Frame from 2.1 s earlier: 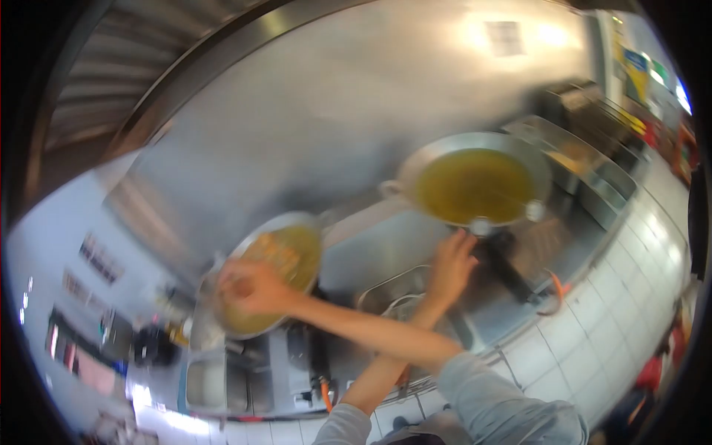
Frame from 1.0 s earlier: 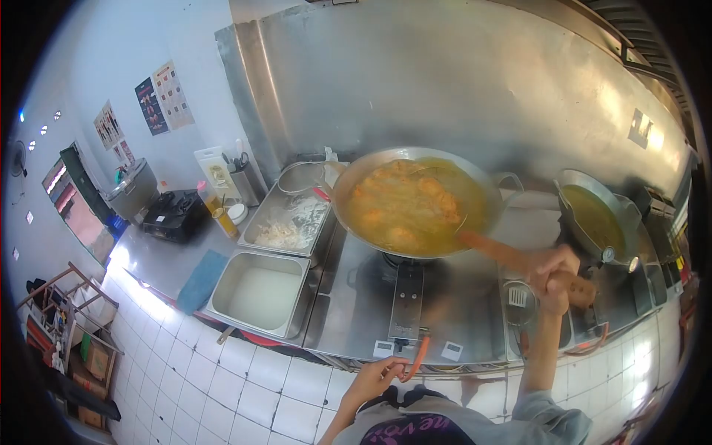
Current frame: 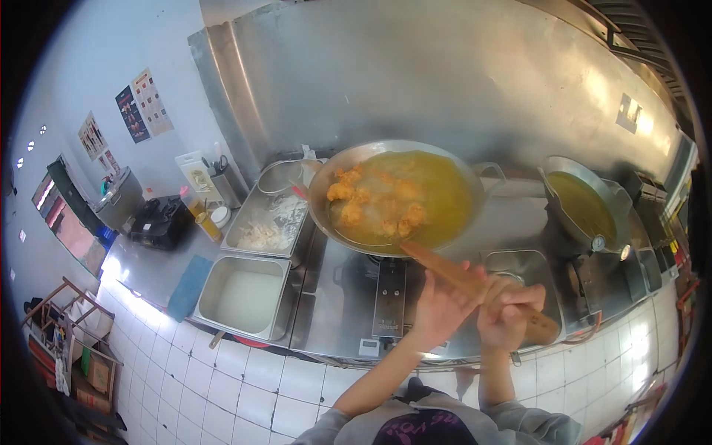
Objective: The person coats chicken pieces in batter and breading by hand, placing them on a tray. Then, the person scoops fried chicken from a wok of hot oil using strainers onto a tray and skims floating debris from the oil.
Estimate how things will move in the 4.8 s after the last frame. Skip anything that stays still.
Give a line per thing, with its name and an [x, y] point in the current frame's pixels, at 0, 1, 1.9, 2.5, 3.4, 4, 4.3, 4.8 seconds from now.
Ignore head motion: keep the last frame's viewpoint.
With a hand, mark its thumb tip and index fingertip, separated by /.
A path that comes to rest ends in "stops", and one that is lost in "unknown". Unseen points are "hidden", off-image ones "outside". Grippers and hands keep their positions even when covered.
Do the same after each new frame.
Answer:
large wire strainer with long wooden handle: [421, 254] [449, 196] [409, 222] [408, 247] [406, 265] [416, 269] [435, 275] [564, 335]
large batch of fried chicken pieces: [376, 204] [396, 209] [374, 186] [390, 189] [394, 194] [416, 199] [437, 206] [581, 270]
left hand: [432, 269]/[469, 266] [430, 181]/[456, 170] [419, 216]/[423, 215] [424, 260]/[427, 263] [418, 284]/[415, 282] [415, 282]/[411, 286] [433, 287]/[430, 290] [552, 354]/[550, 353]
right hand: [512, 305]/[512, 293] [501, 74]/[485, 68] [490, 242]/[485, 223] [447, 370]/[440, 375] [411, 425]/[399, 419] [405, 415]/[396, 414] [425, 426]/[418, 423] outside

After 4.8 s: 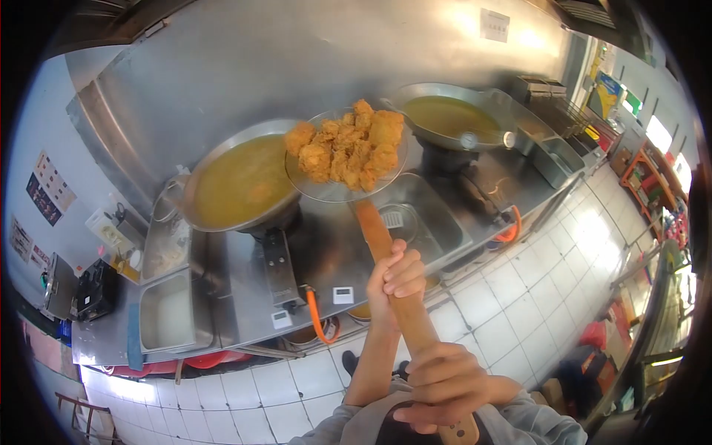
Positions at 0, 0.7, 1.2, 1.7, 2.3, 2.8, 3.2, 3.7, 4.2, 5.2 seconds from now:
large wire strainer with long wooden handle: [370, 220] [428, 255] [419, 248] [411, 246] [405, 242] [407, 250] [422, 257] [430, 263] [423, 256] [423, 256]
small metal mesh strainer: [398, 224] hidden hidden hidden [434, 222] [440, 190] [447, 192] [411, 204] [406, 203] [298, 144]
large batch of fried chicken pieces: [347, 147] [415, 199] [404, 194] [403, 190] [406, 190] [400, 194] [397, 201] [394, 205] [390, 214] [390, 214]
left hand: [396, 251]/[393, 251] [448, 266]/[444, 268] [440, 260]/[439, 262] [429, 256]/[423, 261] [416, 246]/[407, 253] [420, 265]/[415, 268] [448, 270]/[443, 277] [434, 277]/[449, 279] [366, 261]/[372, 258] [279, 359]/[292, 370]
right hand: [405, 416]/[401, 410] [467, 346]/[491, 325] [418, 271]/[422, 269] [417, 264]/[420, 259] [444, 225]/[452, 219] [438, 122]/[434, 121] [470, 71]/[464, 74] [520, 207]/[510, 203] [489, 245]/[479, 231] [292, 146]/[294, 140]

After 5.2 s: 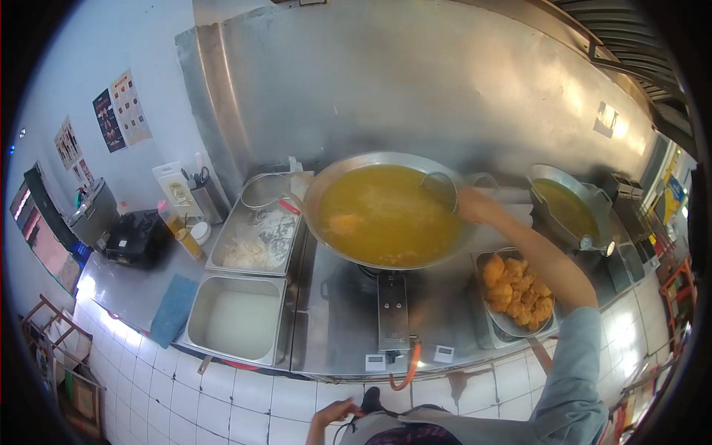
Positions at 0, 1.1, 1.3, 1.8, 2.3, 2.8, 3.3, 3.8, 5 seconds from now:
small metal mesh strainer: [441, 191] [365, 191] [366, 191] [359, 195] [387, 189] [403, 194] [401, 198] [432, 204] [571, 283]
small scoop of fried chicken pieces: hidden [360, 183] [361, 183] [361, 187] [392, 180] [411, 187] [408, 191] [443, 197] [568, 284]
left hand: [353, 398]/[360, 409] [325, 416]/[322, 416] [325, 416]/[321, 416] [323, 419]/[320, 419] [318, 424]/[314, 425] [319, 427]/[315, 427] [315, 431]/[311, 430] [318, 433]/[314, 434] [581, 375]/[588, 370]
right hand: [468, 204]/[467, 197] [408, 197]/[395, 188] [412, 197]/[400, 188] [425, 206]/[412, 198] [461, 206]/[451, 202] [481, 217]/[465, 210] [476, 221]/[466, 217] [512, 240]/[503, 234] [596, 327]/[591, 329]

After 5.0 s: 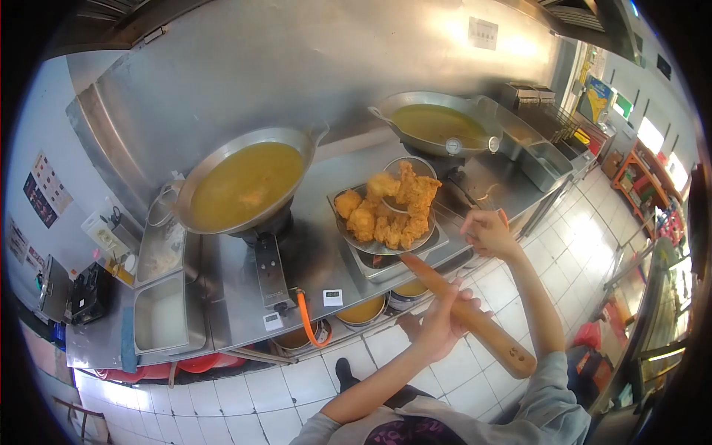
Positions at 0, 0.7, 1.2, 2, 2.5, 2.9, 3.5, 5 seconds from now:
large wire strainer with long wooden handle: [416, 266] [413, 261] [413, 262] [414, 272] [411, 271] [395, 261] stops
small metal mesh strainer: [409, 186] [400, 175] [402, 174] [379, 175] [393, 148] [295, 112] [242, 157] [181, 202]
pair of fried chicken pieces: hidden hidden hidden hidden [255, 170] [255, 170] [255, 170] [194, 208]
left hand: [453, 285]/[465, 277] [450, 274]/[463, 272] [450, 274]/[463, 273] [450, 303]/[456, 292] [439, 301]/[457, 296] [423, 307]/[450, 311] [283, 291]/[307, 288] [293, 300]/[316, 301]
right hand: [473, 226]/[463, 229] [447, 264]/[445, 254] [444, 269]/[444, 249] [459, 232]/[444, 220] [467, 202]/[455, 192] [373, 127]/[360, 126] [262, 154]/[262, 156] [236, 209]/[229, 217]

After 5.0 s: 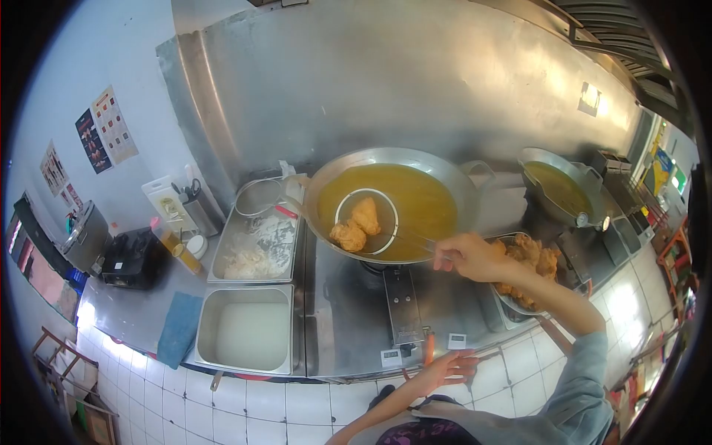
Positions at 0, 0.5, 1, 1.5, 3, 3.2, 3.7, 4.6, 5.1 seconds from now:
large wire strainer with long wooden handle: [547, 326] [547, 326] [547, 326] [547, 326] [547, 326] [547, 326] [550, 328] [531, 330] [517, 335]
small metal mesh strainer: [367, 221] [376, 224] [385, 224] [391, 225] [495, 192] [542, 207] [574, 251] [560, 286] [582, 287]
large batch of fried chicken pieces: [527, 267] [527, 267] [527, 267] [527, 267] [527, 267] [527, 267] [525, 278] [542, 275] [544, 269]
pair of fried chicken pieces: [356, 226] [364, 227] [370, 228] [373, 227] [472, 182] [522, 199] [560, 242] [531, 275] [543, 284]
left hand: [458, 348]/[472, 350] [460, 349]/[473, 350] [461, 350]/[472, 350] [459, 351]/[468, 349] [529, 363]/[536, 372] [556, 353]/[566, 363] [568, 351]/[573, 351] [551, 360]/[561, 357] [536, 402]/[540, 380]
right hand: [455, 253]/[443, 261] [463, 271]/[450, 278] [471, 279]/[458, 285] [480, 265]/[467, 274] [560, 235]/[553, 230] [594, 251]/[591, 252] [618, 297]/[620, 299] [602, 315]/[606, 317] [607, 296]/[612, 302]

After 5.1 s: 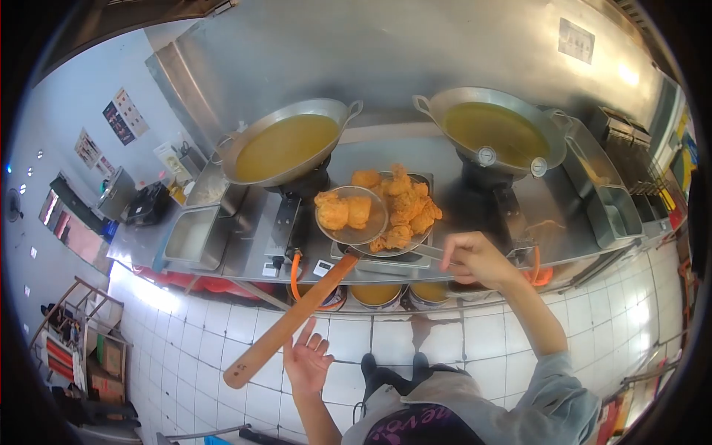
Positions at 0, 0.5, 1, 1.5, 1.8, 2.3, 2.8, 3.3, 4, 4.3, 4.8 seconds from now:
large wire strainer with long wooden handle: [340, 269] [340, 269] [340, 269] [340, 269] [345, 267] [353, 269] [375, 266] stops
small metal mesh strainer: [353, 216] [360, 214] [367, 207] [356, 202] [360, 186] [307, 163] [258, 109] [290, 106] [262, 129] [246, 145] [252, 133]
large batch of fried chicken pieces: [403, 210] [403, 210] [403, 210] [403, 210] [399, 207] [369, 213] [376, 210] stops
pair of fried chicken pieces: [343, 211] [366, 205] hidden hidden hidden hidden hidden hidden hidden hidden hidden
left hand: [287, 331]/[314, 317] [305, 347]/[322, 333] [330, 337]/[342, 327] [316, 337]/[298, 327] [297, 336]/[268, 317] [265, 355]/[265, 326] [250, 324]/[261, 314] [249, 327]/[254, 329] [234, 309]/[240, 313] [232, 309]/[238, 314] [234, 303]/[241, 308]
right hand: [450, 254]/[448, 264] [444, 261]/[445, 256] [446, 262]/[434, 254] [434, 262]/[421, 254] [444, 258]/[433, 246] [378, 238]/[375, 223] [304, 119]/[302, 101] [304, 109]/[309, 104] [296, 127]/[296, 120] [279, 143]/[281, 139] [280, 129]/[288, 121]

